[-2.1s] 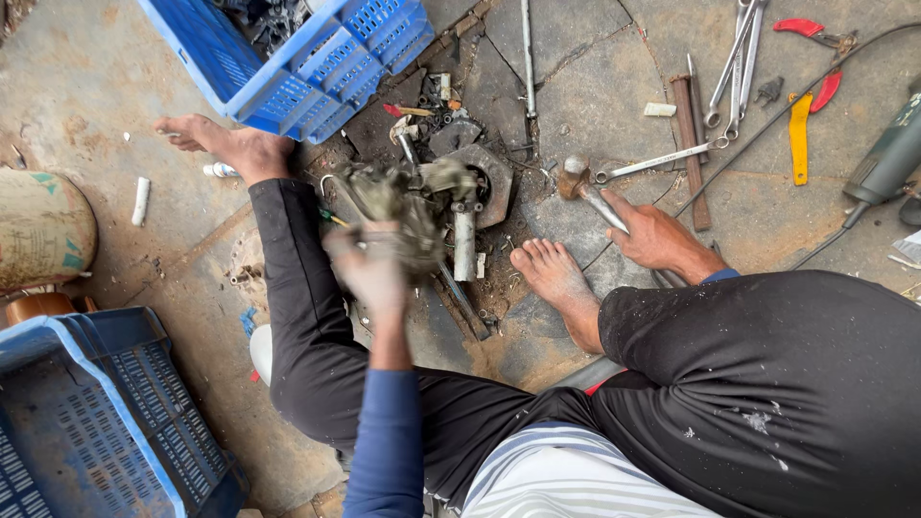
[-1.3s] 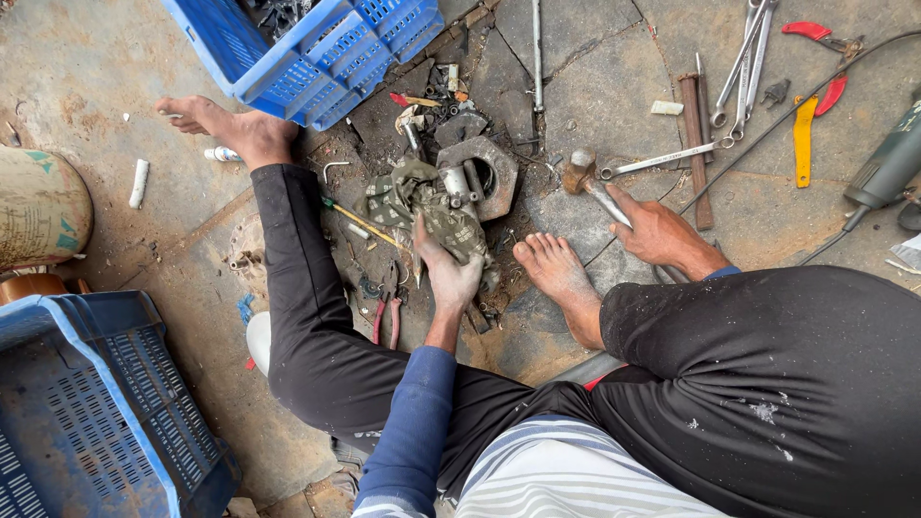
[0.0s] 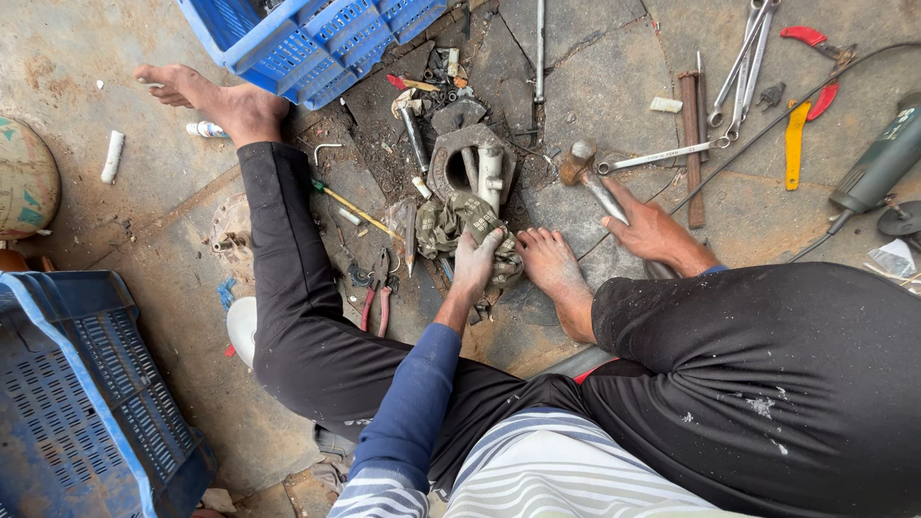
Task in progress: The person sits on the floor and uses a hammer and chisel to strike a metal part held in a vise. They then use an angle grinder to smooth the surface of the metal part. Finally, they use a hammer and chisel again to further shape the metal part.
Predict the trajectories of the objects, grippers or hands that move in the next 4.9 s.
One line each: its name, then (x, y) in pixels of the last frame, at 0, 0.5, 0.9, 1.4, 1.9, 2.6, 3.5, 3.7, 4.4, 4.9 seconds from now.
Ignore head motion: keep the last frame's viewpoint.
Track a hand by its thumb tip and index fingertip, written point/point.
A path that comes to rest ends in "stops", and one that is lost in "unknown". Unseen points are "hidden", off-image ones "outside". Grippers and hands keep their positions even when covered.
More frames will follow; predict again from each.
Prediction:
rusty sledge hammer: (596, 187) (544, 181) (515, 193) (463, 173) (422, 149) (519, 198) (468, 187) (538, 175) (470, 215) (482, 172)
camouflage rag: (463, 235) (462, 231) (463, 229) (467, 228) (468, 231) (475, 227) (478, 231) (476, 229) (473, 222) (469, 213)
silver tubular metal part: (489, 180) (492, 175) (493, 176) (499, 173) (502, 175) (510, 172) (512, 179) (513, 177) (503, 169) (481, 159)
left hand: (498, 232)/(493, 227) (508, 221)/(498, 226) (510, 223)/(491, 231) (513, 225)/(494, 232) (515, 223)/(496, 229) (524, 226)/(507, 234) (524, 225)/(504, 234) (525, 224)/(506, 230) (527, 233)/(508, 236) (509, 214)/(499, 212)
right hand: (605, 222)/(611, 175) (591, 217)/(595, 207) (573, 220)/(591, 211) (589, 194)/(588, 185) (626, 159)/(623, 130) (583, 215)/(590, 195) (619, 191)/(611, 158) (633, 178)/(601, 157) (590, 215)/(599, 206) (602, 170)/(613, 194)

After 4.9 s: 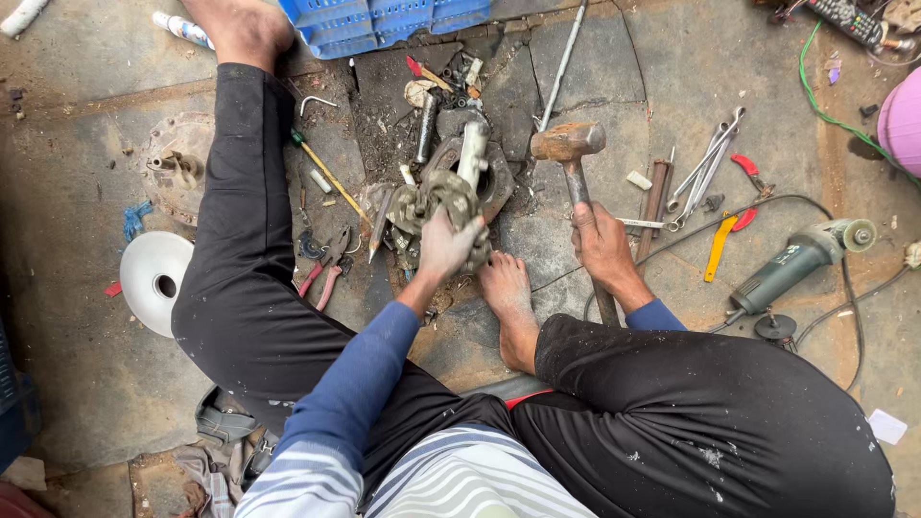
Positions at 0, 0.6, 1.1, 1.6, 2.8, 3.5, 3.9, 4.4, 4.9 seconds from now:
rusty sledge hammer: (574, 173) (555, 197) (556, 201) (546, 246) (703, 216) stops
camouflage rag: (436, 206) (433, 228) (432, 230) (436, 236) (422, 232) (415, 226) (419, 222) (425, 189) (425, 200)
silver tubular metal part: (471, 158) (485, 190) (487, 195) (497, 199) (407, 175) (404, 167) (396, 155) (397, 117) (407, 125)
hexagonal iron weight: (472, 176) (472, 176) (472, 176) (472, 176) (472, 176) (478, 171) (487, 164) (500, 123) (508, 126)
left hand: (478, 220)/(462, 215) (479, 237)/(459, 231) (482, 241)/(458, 245) (489, 235)/(461, 238) (439, 222)/(435, 219) (438, 219)/(434, 213) (439, 209)/(430, 201) (441, 170)/(437, 171) (442, 184)/(437, 182)
right hand: (581, 209)/(576, 232) (553, 224)/(563, 240) (566, 226)/(570, 230) (561, 255)/(574, 257) (504, 214)/(513, 208) (451, 166)/(457, 168) (459, 177)/(465, 173) (473, 141)/(475, 141) (550, 124)/(534, 83)

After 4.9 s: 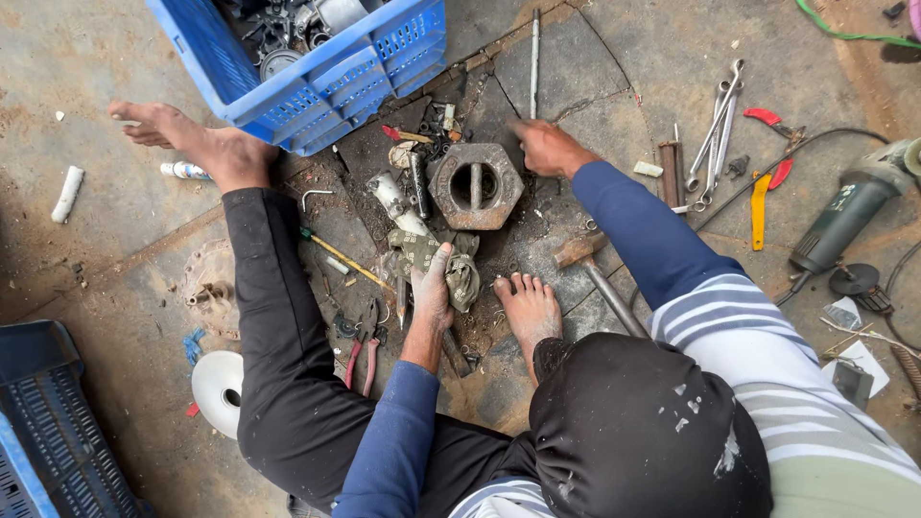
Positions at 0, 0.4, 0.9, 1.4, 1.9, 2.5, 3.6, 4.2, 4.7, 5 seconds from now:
rusty sledge hammer: (604, 286) (604, 286) (604, 286) (604, 286) (604, 286) (604, 286) (504, 277) (508, 261) (445, 269) (458, 269)
camouflage rag: (436, 265) (432, 260) (431, 269) (429, 259) (431, 252) (440, 235) (449, 255) (455, 241) (461, 231) (459, 231)
silver tubular metal part: (399, 207) (381, 209) (380, 218) (386, 200) (381, 195) (409, 176) (486, 202) (478, 195) (500, 175) (497, 174)
left hand: (445, 247)/(444, 244) (436, 240)/(430, 234) (432, 249)/(425, 242) (434, 242)/(430, 238) (431, 238)/(418, 233) (452, 221)/(449, 217) (494, 247)/(486, 252) (490, 243)/(474, 234) (509, 239)/(494, 235) (515, 238)/(499, 239)
right hand: (536, 149)/(507, 118) (525, 162)/(504, 135) (525, 179)/(518, 163) (504, 178)/(510, 166) (489, 207)/(514, 182) (547, 179)/(548, 165) (576, 283)/(594, 279) (594, 238)/(598, 261) (572, 248)/(582, 259) (595, 254)/(598, 276)

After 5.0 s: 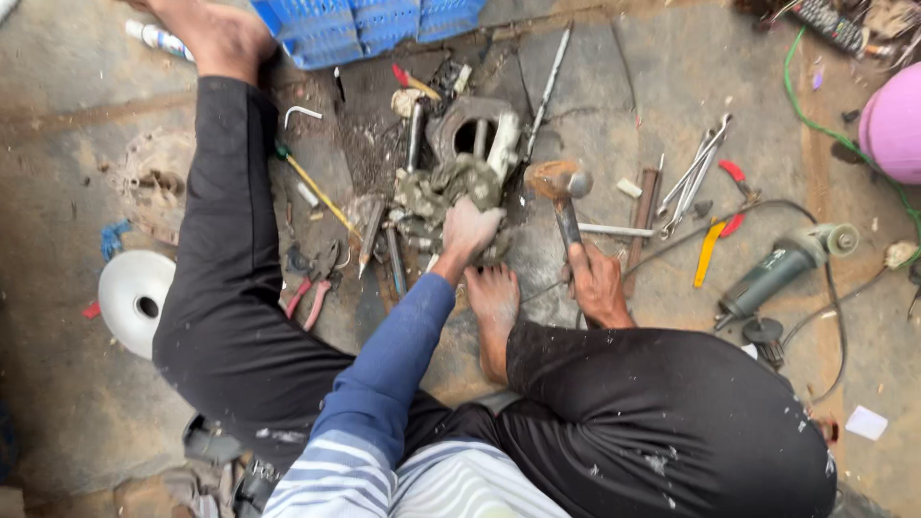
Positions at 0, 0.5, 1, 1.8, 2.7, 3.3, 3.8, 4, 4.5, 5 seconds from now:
rusty sledge hammer: (566, 211) (564, 203) (574, 189) (782, 137) (736, 215) (847, 217) (571, 190) (540, 217) (894, 206) outside
right hand: (578, 254)/(569, 275) (577, 235)/(564, 247) (592, 218)/(583, 235) (742, 178)/(701, 193) (637, 214)/(635, 206) (668, 201)/(654, 194) (587, 209)/(576, 229) (564, 216)/(569, 225) (764, 191)/(741, 187) (822, 187)/(800, 182)

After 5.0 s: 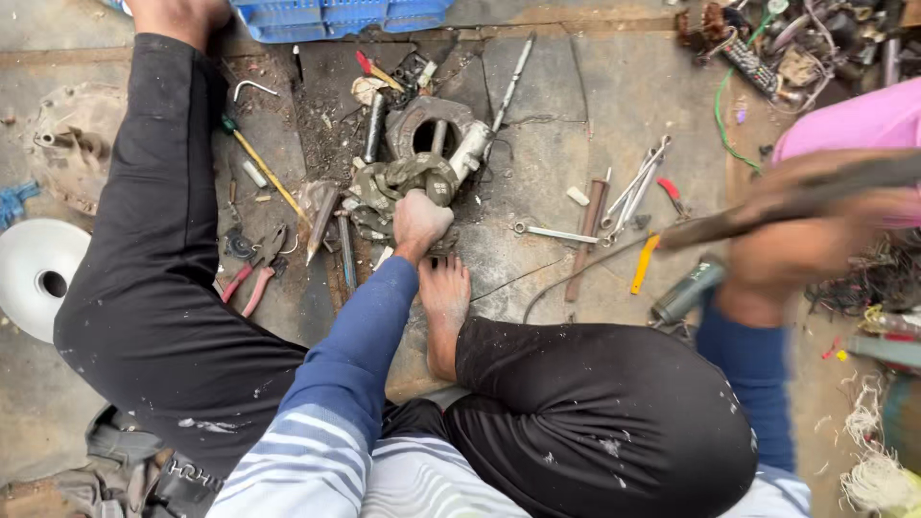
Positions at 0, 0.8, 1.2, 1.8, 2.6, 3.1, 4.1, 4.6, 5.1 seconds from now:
rusty sledge hammer: (820, 190) (534, 195) (510, 201) (512, 201) (517, 148) (578, 99) (518, 131) (758, 123) (615, 102)
camouflage rag: (401, 187) (410, 198) (406, 199) (385, 195) (397, 141) (397, 137) (394, 141) (390, 139) (394, 146)
silver tubular metal part: (468, 152) (459, 153) (451, 155) (386, 132) (456, 101) (461, 97) (459, 100) (456, 105) (459, 112)
left hand: (440, 215)/(429, 211) (455, 209)/(450, 217) (447, 195)/(451, 213) (403, 208)/(392, 199) (452, 154)/(414, 149) (448, 156)/(414, 149) (444, 163)/(417, 158) stops
right hand: (735, 200)/(718, 196) (538, 233)/(522, 256) (518, 232)/(506, 261) (518, 229)/(505, 258) (524, 189)/(518, 212) (589, 157)/(563, 183) (519, 186)/(515, 177) (684, 183)/(644, 156) (614, 172)/(585, 186)

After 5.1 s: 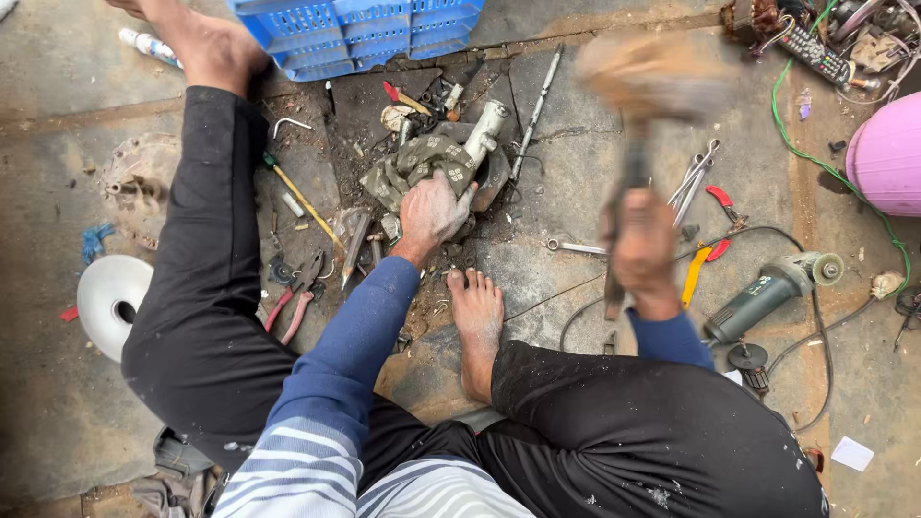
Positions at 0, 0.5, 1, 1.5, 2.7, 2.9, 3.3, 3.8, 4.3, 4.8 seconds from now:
rusty sledge hammer: (642, 129) (557, 204) (558, 241) (558, 243) (555, 244) (556, 246) (556, 246) (591, 209) (582, 172) (589, 194)
camouflage rag: (419, 171) (415, 172) (470, 252) (438, 255) (433, 221) (420, 195) (425, 224) (430, 242) (412, 264) (389, 220)
silver tubular metal part: (484, 135) (472, 136) (478, 160) (463, 161) (479, 173) (478, 175) (462, 175) (439, 165) (435, 183) (424, 170)
left hand: (475, 187)/(439, 186) (466, 185)/(434, 189) (463, 221)/(472, 211) (447, 224)/(461, 215) (462, 263)/(452, 228) (443, 250)/(415, 222) (446, 244)/(437, 224) (452, 248)/(445, 240) (427, 247)/(419, 234) (416, 242)/(409, 233)
right hand: (640, 205)/(611, 215) (564, 233)/(557, 256) (541, 262)/(548, 278) (539, 275)/(553, 293) (536, 278)/(561, 297) (536, 279)/(562, 298) (537, 278)/(562, 297) (575, 231)/(580, 252) (573, 233)/(578, 230) (687, 257)/(711, 260)

